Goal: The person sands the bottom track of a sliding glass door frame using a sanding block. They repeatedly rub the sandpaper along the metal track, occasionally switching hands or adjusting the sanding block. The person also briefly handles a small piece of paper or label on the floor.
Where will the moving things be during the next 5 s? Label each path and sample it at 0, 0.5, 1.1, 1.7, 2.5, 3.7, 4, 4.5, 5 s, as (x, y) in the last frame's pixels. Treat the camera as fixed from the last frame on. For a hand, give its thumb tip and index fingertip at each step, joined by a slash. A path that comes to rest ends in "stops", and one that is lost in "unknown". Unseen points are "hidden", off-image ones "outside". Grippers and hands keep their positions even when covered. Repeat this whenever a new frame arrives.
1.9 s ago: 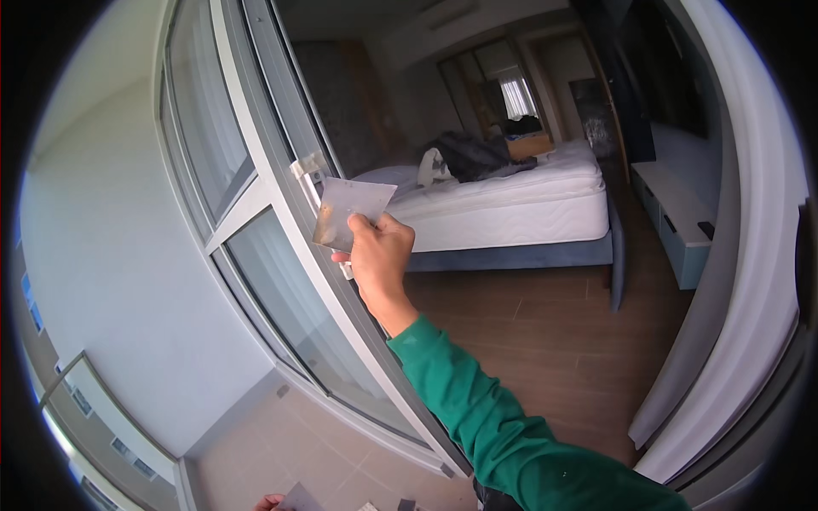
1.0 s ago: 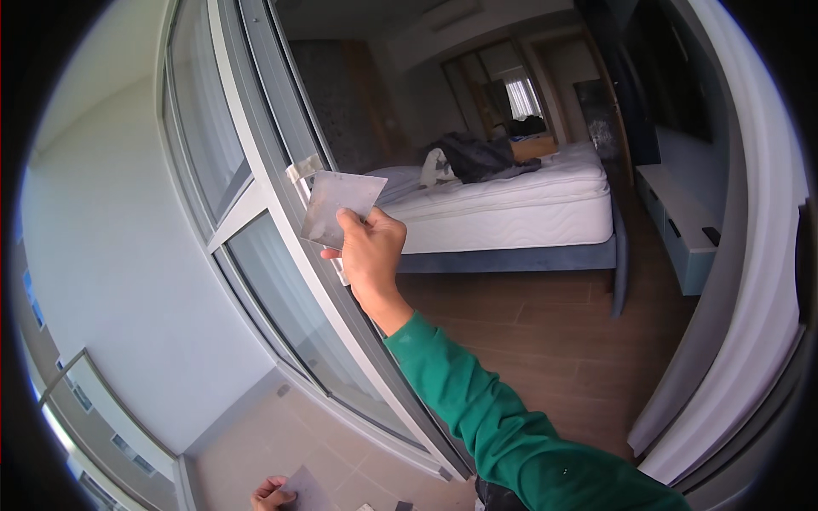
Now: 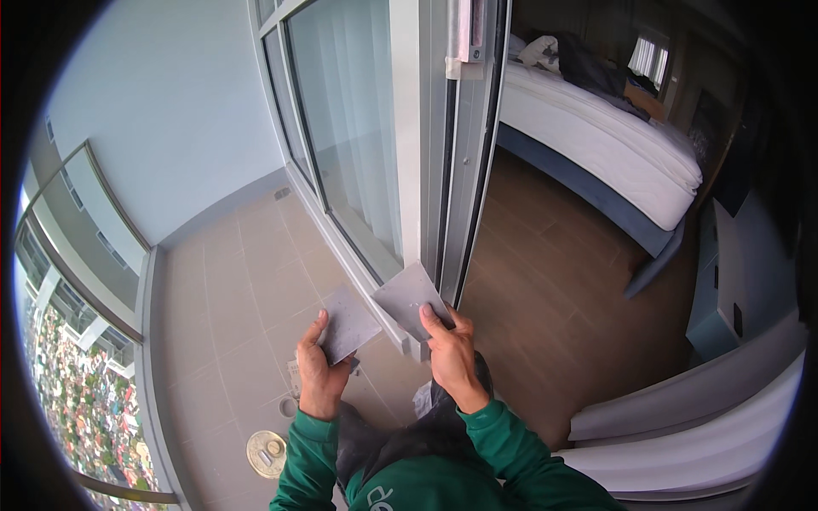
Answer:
gray rectangular scraper plate: (412, 301) (393, 340) (391, 367) (397, 361) (393, 365) (393, 377) (366, 403) (385, 376) (405, 423)
gray rectangular scraper plate: (345, 324) (362, 355) (350, 353) (378, 384) (379, 406) (332, 408) (333, 422) stops
left hand: (319, 312)/(331, 313) (356, 348)/(355, 346) (347, 357)/(345, 349) (380, 380)/(378, 373) (372, 376)/(387, 399) (317, 400)/(323, 402) (318, 413)/(324, 417) stops
right hand: (424, 306)/(413, 302) (388, 344)/(384, 336) (400, 360)/(397, 358) (397, 357)/(397, 359) (397, 357)/(395, 360) (394, 380)/(398, 376) (367, 403)/(373, 402) (385, 379)/(395, 377) (410, 419)/(408, 419)

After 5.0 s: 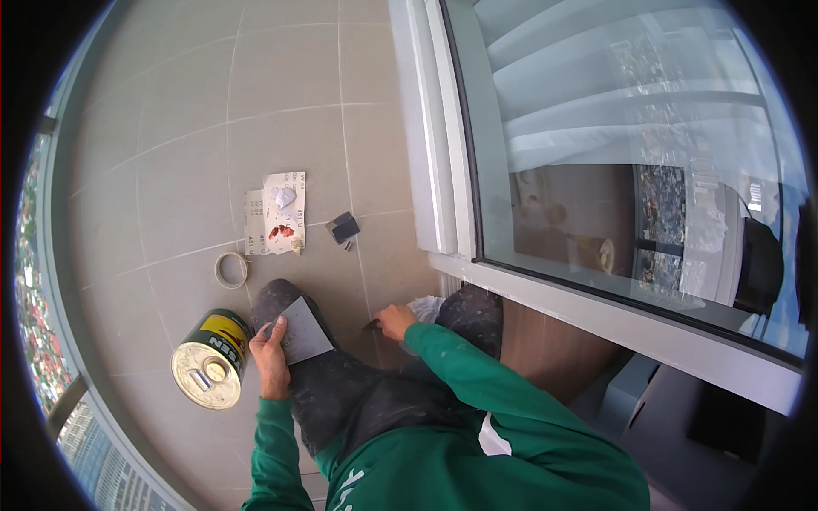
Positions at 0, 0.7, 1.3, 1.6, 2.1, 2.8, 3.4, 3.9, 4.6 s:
gray rectangular scraper plate: (373, 324) (398, 267) (419, 294) (430, 309) (412, 292) (446, 282) (428, 280) (444, 284) (448, 283)
crumpled white rag: (426, 310) (426, 310) (426, 310) (426, 310) (413, 323) (401, 349) stops
left hand: (280, 318)/(285, 319) (281, 318)/(285, 320) (279, 315)/(286, 320) (263, 305)/(281, 306) (298, 321)/(299, 316) (296, 312)/(296, 311) stops
right hand: (383, 324)/(379, 319) (398, 274)/(405, 277) (416, 285)/(417, 290) (432, 295)/(435, 300) (416, 305)/(413, 298) (430, 291)/(432, 289) (420, 293)/(423, 291) (434, 297)/(437, 296) (439, 298)/(441, 294)

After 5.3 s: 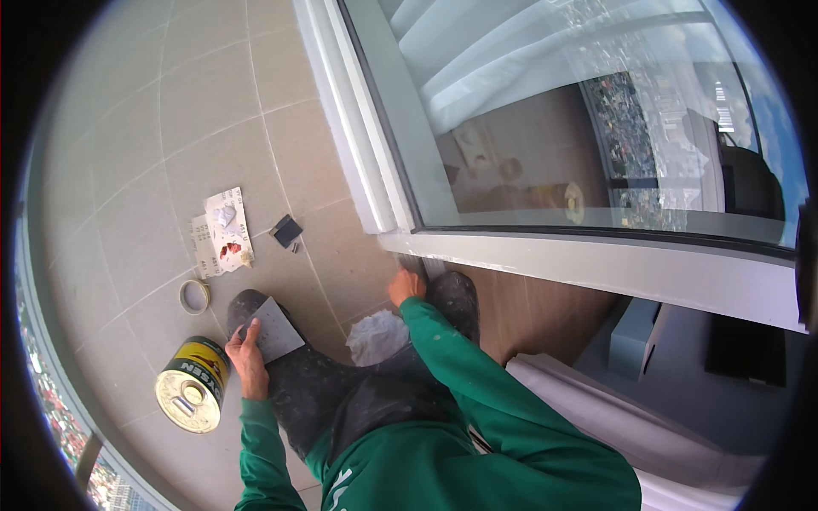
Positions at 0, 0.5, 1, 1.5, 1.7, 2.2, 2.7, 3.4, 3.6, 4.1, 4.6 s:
gray rectangular scraper plate: (410, 264) (396, 260) (406, 293) (425, 352) (434, 375) (404, 385) (485, 368) (466, 408) (474, 408) (454, 397) (472, 397)
gray rectangular scraper plate: (274, 331) (274, 329) (273, 326) (323, 351) (335, 363) (389, 362) (355, 394) (407, 440) (413, 440) (392, 391) (424, 413)
left hand: (254, 319)/(255, 320) (255, 319)/(256, 319) (246, 315)/(256, 320) (304, 348)/(307, 334) (313, 366)/(317, 347) (352, 405)/(381, 382) (356, 402)/(346, 368) (425, 435)/(417, 432) (434, 436)/(425, 430) (400, 400)/(392, 381) (440, 418)/(443, 393)
right hand: (397, 280)/(401, 275) (389, 278)/(392, 270) (384, 283)/(390, 274) (444, 346)/(434, 337) (453, 369)/(445, 361) (430, 385)/(409, 372) (490, 379)/(501, 340) (484, 398)/(471, 382) (493, 400)/(478, 384) (472, 389)/(465, 375) (483, 392)/(475, 376)

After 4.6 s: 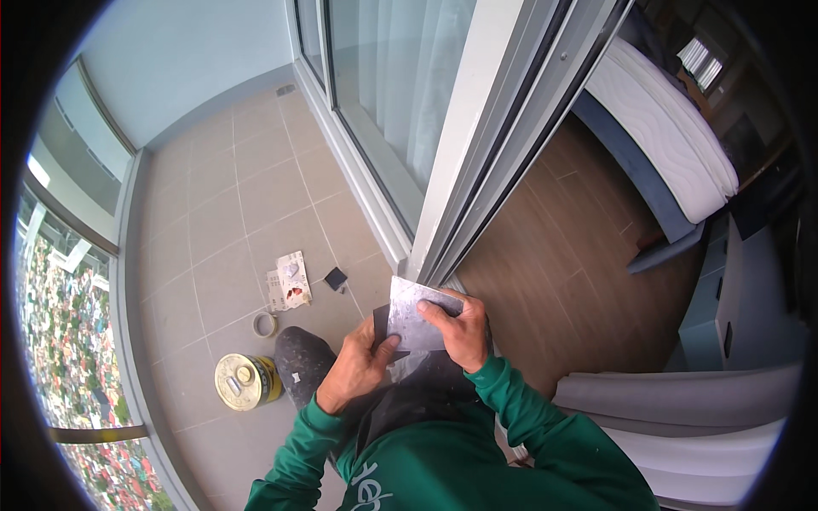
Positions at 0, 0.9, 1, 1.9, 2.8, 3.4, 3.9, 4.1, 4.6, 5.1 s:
gray rectangular scraper plate: (421, 316) (417, 318) (419, 316) (425, 328) (427, 328) (443, 326) (413, 322) (412, 326) (422, 309) (406, 313)
gray rectangular scraper plate: (383, 332) (365, 312) (368, 317) (380, 342) (394, 363) (353, 324) (356, 309) (369, 311) (379, 324) (360, 295)
left hand: (398, 338)/(399, 317) (383, 319)/(372, 297) (387, 324)/(376, 301) (372, 318)/(388, 319) (401, 342)/(400, 341) (328, 301)/(371, 299) (351, 311)/(351, 300) (380, 321)/(370, 304) (396, 332)/(393, 327) (355, 300)/(353, 287)
right hand: (423, 304)/(422, 299) (425, 307)/(423, 305) (425, 305)/(424, 304) (431, 312)/(429, 308) (431, 313)/(431, 312) (454, 311)/(452, 308) (429, 310)/(426, 306) (419, 314)/(420, 311) (427, 295)/(424, 295) (421, 306)/(423, 299)

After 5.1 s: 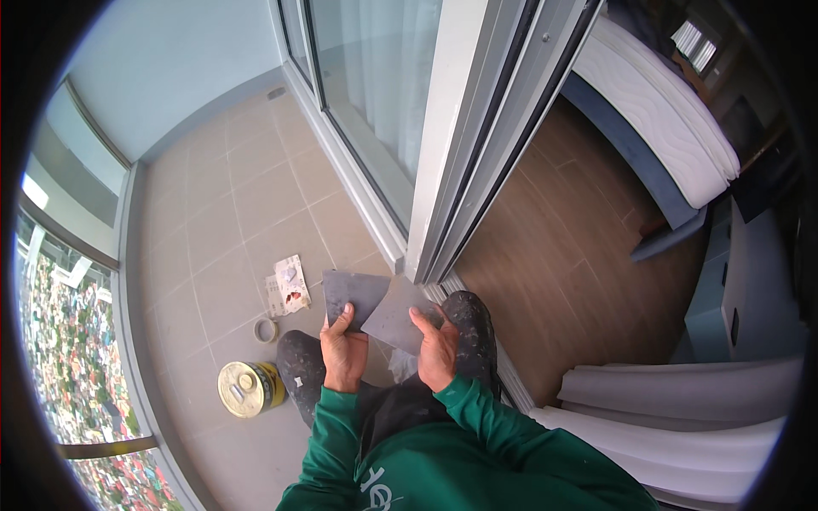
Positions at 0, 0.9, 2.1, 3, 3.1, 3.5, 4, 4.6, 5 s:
gray rectangular scraper plate: (401, 316) (432, 289) (399, 315) (395, 343) (396, 332) (398, 297) (404, 300) (399, 304) (385, 317)
gray rectangular scraper plate: (354, 299) (354, 317) (373, 321) (356, 306) (350, 305) (315, 335) (316, 342) (371, 310) (308, 340)
left hand: (350, 304)/(347, 291) (356, 313)/(356, 304) (389, 329)/(393, 314) (351, 302)/(351, 300) (347, 299)/(347, 300) (301, 327)/(307, 329) (311, 343)/(315, 348) (371, 304)/(371, 315) (297, 336)/(303, 340)
right hand: (416, 308)/(419, 300) (439, 283)/(435, 274) (401, 308)/(405, 297) (398, 333)/(393, 322) (401, 328)/(393, 316) (393, 300)/(391, 294) (400, 295)/(404, 291) (396, 307)/(400, 300) (381, 317)/(388, 313)

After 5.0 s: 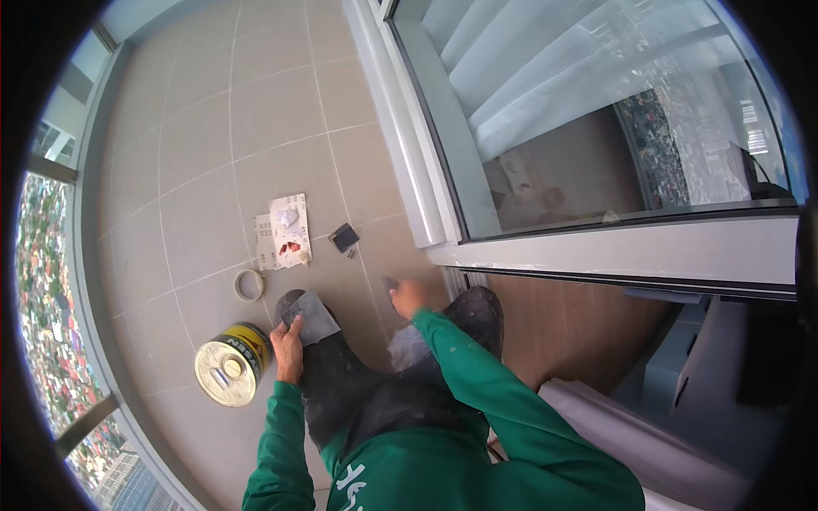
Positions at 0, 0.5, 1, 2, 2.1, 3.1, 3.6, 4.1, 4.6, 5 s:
gray rectangular scraper plate: (392, 289) (404, 271) (422, 286) (502, 276) (500, 274) (473, 277) (476, 277) (469, 269) (471, 281) (469, 281)
left hand: (298, 312)/(304, 315) (296, 315)/(301, 325) (299, 311)/(304, 312) (283, 320)/(276, 306) (284, 319)/(277, 304) (284, 304)/(275, 286) (286, 297)/(279, 280) (280, 293)/(273, 275) (260, 321)/(251, 302) (259, 326)/(250, 308)
right hand: (388, 289)/(395, 284) (397, 270)/(406, 275) (418, 283)/(427, 285) (508, 271)/(509, 271) (505, 269)/(506, 269) (481, 274)/(480, 272) (483, 272)/(484, 272) (473, 267)/(472, 268) (479, 282)/(478, 275) (477, 282)/(476, 276)

